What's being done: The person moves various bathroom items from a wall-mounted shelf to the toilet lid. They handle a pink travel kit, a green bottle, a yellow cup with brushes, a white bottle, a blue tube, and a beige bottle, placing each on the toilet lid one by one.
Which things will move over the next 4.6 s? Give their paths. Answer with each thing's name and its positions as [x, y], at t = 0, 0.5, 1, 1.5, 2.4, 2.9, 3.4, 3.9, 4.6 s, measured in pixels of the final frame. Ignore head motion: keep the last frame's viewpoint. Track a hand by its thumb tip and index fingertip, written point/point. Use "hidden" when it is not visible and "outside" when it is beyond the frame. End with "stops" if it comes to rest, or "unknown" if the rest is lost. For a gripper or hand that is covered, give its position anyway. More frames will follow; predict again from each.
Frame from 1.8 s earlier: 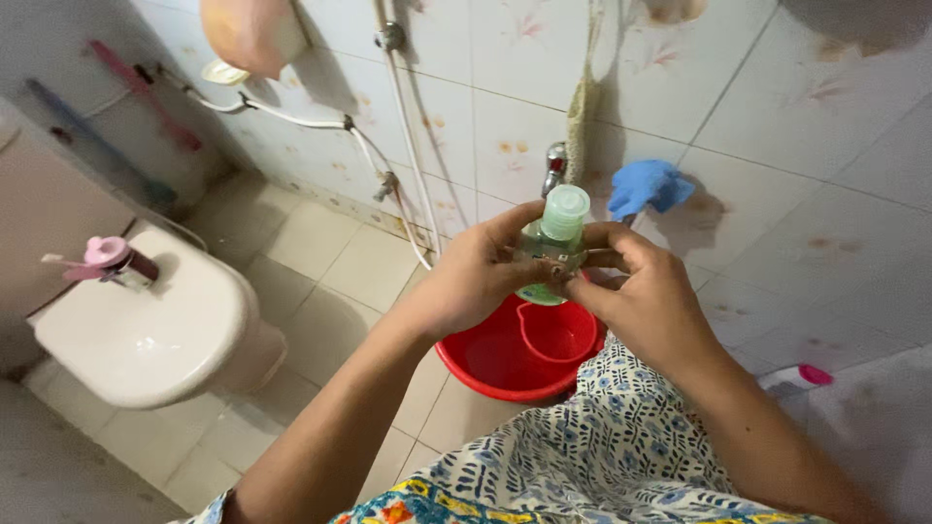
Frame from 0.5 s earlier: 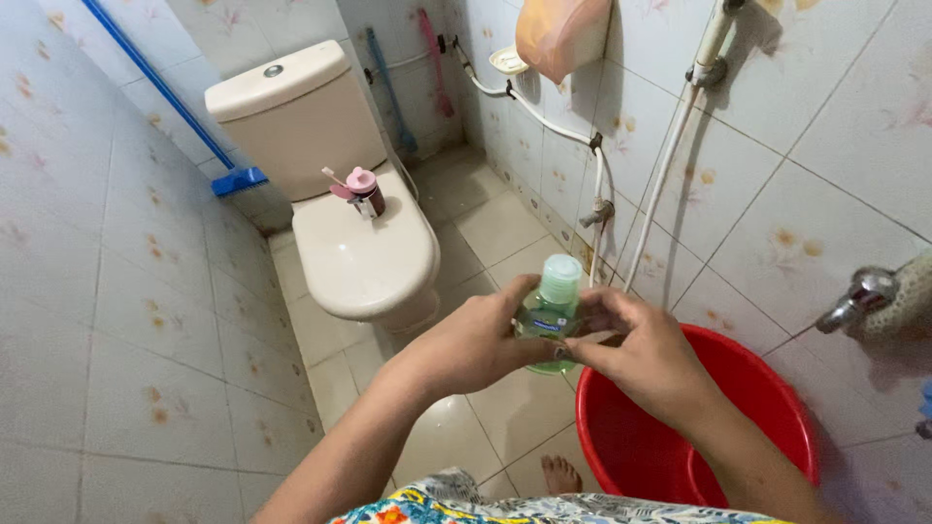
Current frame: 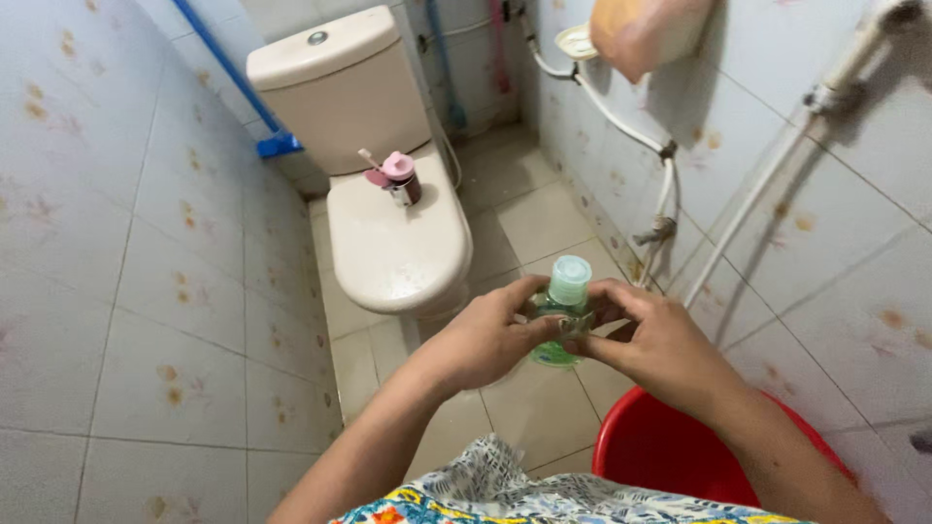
green bottle: [561, 313] [424, 254] [346, 195] [354, 152] [396, 168] [414, 178] [415, 183] [402, 174] [402, 174]
left hand: [562, 325]/[547, 283] [429, 268]/[433, 239] [352, 217]/[359, 193] [364, 167]/[364, 156] [380, 175]/[378, 177] [380, 190]/[378, 193] [381, 180]/[380, 181] [380, 188]/[379, 184] [353, 217]/[357, 204]
right hand: [565, 343]/[572, 307] [430, 283]/[438, 249] [360, 220]/[370, 202] [374, 172]/[380, 164] [408, 182]/[407, 174] [426, 189]/[422, 182] [425, 195]/[423, 186] [428, 191]/[427, 189] [409, 198]/[410, 198]

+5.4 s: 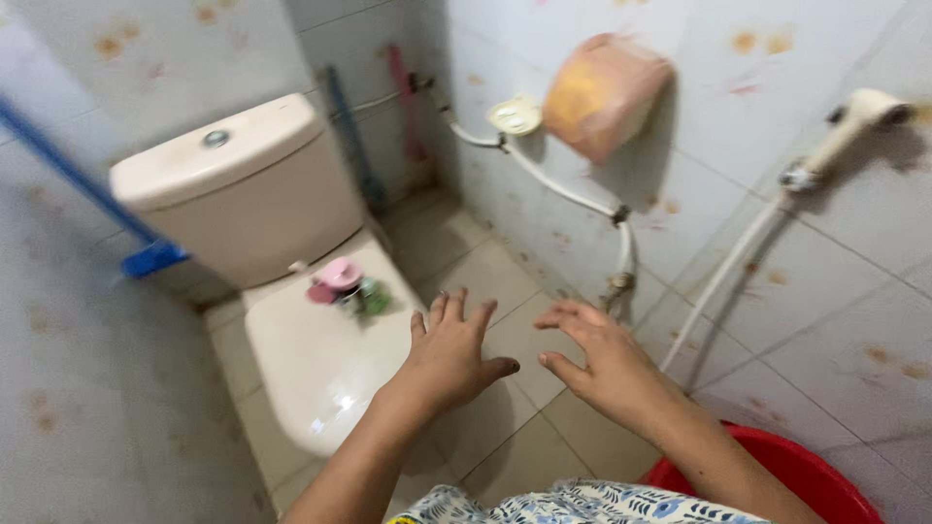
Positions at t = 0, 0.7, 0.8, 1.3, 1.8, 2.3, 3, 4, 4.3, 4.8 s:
left hand: [515, 371]/[489, 303] [773, 368]/[766, 261] [779, 374]/[779, 261] [882, 409]/outside outside outside outside outside outside outside
right hand: [543, 360]/[540, 325] [798, 365]/[861, 308] [815, 374]/[898, 321] [925, 434]/outside outside outside outside outside outside outside

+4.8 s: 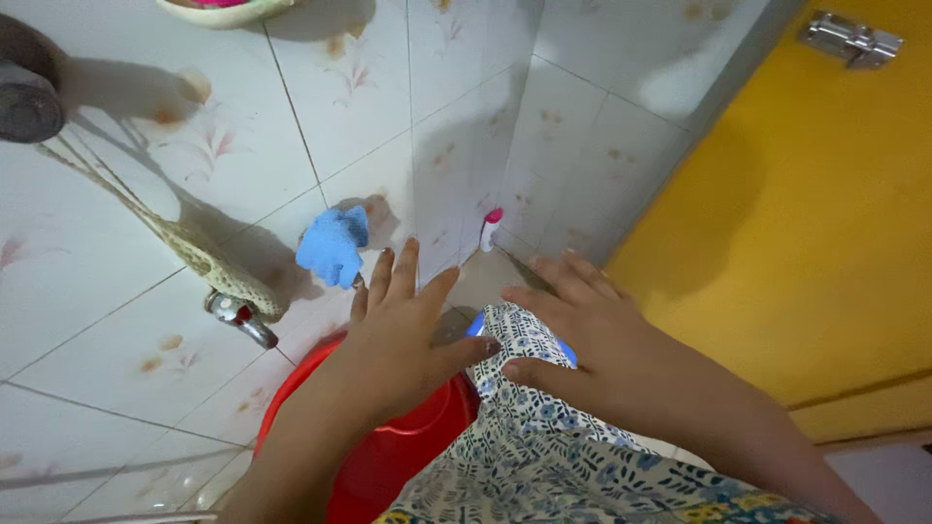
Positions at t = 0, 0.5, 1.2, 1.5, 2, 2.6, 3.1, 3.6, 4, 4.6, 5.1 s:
left hand: [494, 349]/[455, 264] [482, 291]/[448, 224] [567, 92]/[514, 8] outside outside outside outside outside outside outside outside
right hand: [514, 375]/[511, 296] [507, 314]/[501, 256] [576, 66]/outside outside outside outside outside outside outside outside outside

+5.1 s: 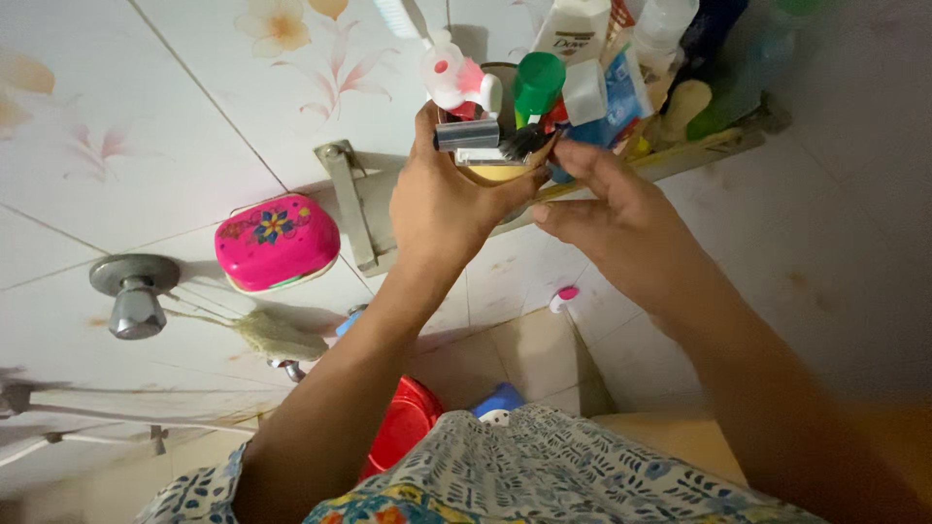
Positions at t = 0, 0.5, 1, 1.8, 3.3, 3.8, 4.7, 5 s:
yellow cup with toothbrushes and razors: [498, 148] [492, 180] [474, 205] [472, 230] [461, 339] [366, 511] outside outside
blue tube: [620, 96] [620, 96] [620, 96] [593, 93] hidden hidden hidden hidden
left hand: [541, 178]/[439, 110] [546, 207]/[442, 147] [525, 237]/[425, 185] [526, 262]/[430, 210] [487, 381]/[441, 327] outside/[341, 484] outside outside
right hand: [542, 211]/[560, 149] [550, 244]/[546, 187] [576, 210]/[602, 154] [557, 218]/[569, 167] [498, 375]/[484, 327] outside/[406, 497] outside outside

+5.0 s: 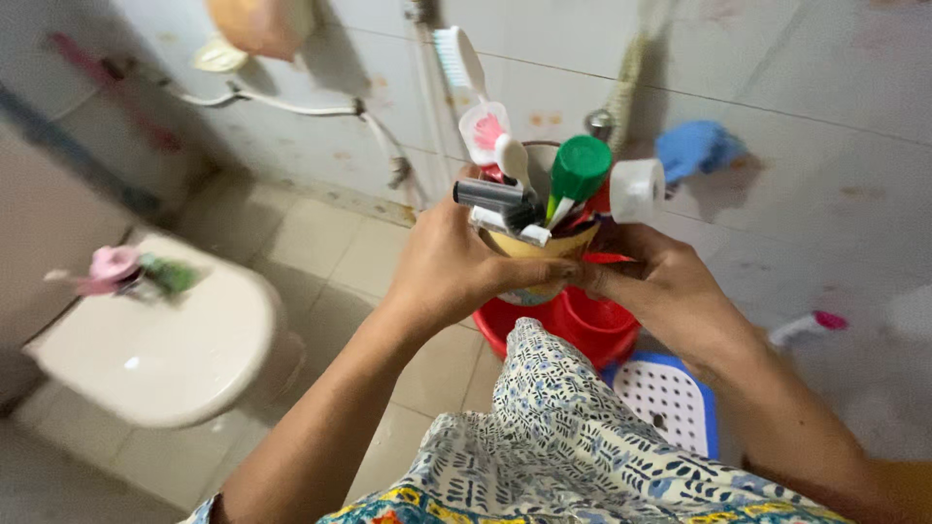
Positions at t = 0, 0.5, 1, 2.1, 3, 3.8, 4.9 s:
yellow cup with toothbrushes and razors: [534, 236] [211, 239] outside [18, 330] [57, 312] stops
left hand: [562, 275]/[514, 188] [290, 260]/[269, 220] [77, 323]/[41, 284] [92, 347]/[63, 334] [92, 321]/[88, 316] [177, 365]/[171, 369] [144, 295]/[114, 233]
right hand: [574, 269]/[590, 246] [323, 260]/[326, 196] [107, 305]/[85, 251] [104, 322]/[95, 308] [112, 316]/[113, 307] [98, 313]/[99, 302] [173, 272]/[199, 222]

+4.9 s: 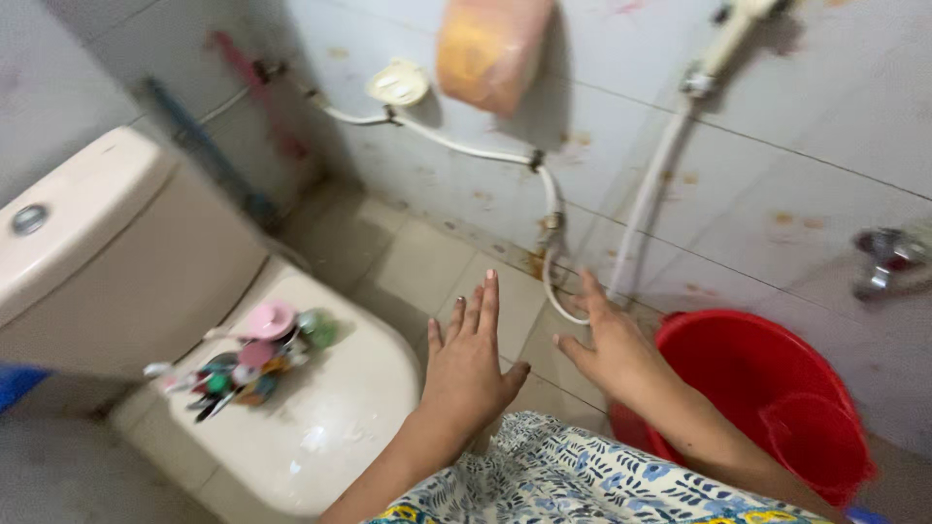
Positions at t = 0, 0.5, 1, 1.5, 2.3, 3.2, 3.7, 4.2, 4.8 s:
left hand: [525, 372]/[486, 274] [751, 385]/[739, 282] [883, 439]/outside [916, 464]/outside outside outside outside outside outside
right hand: [557, 339]/[588, 269] [807, 353]/[875, 288] outside outside outside outside outside outside outside

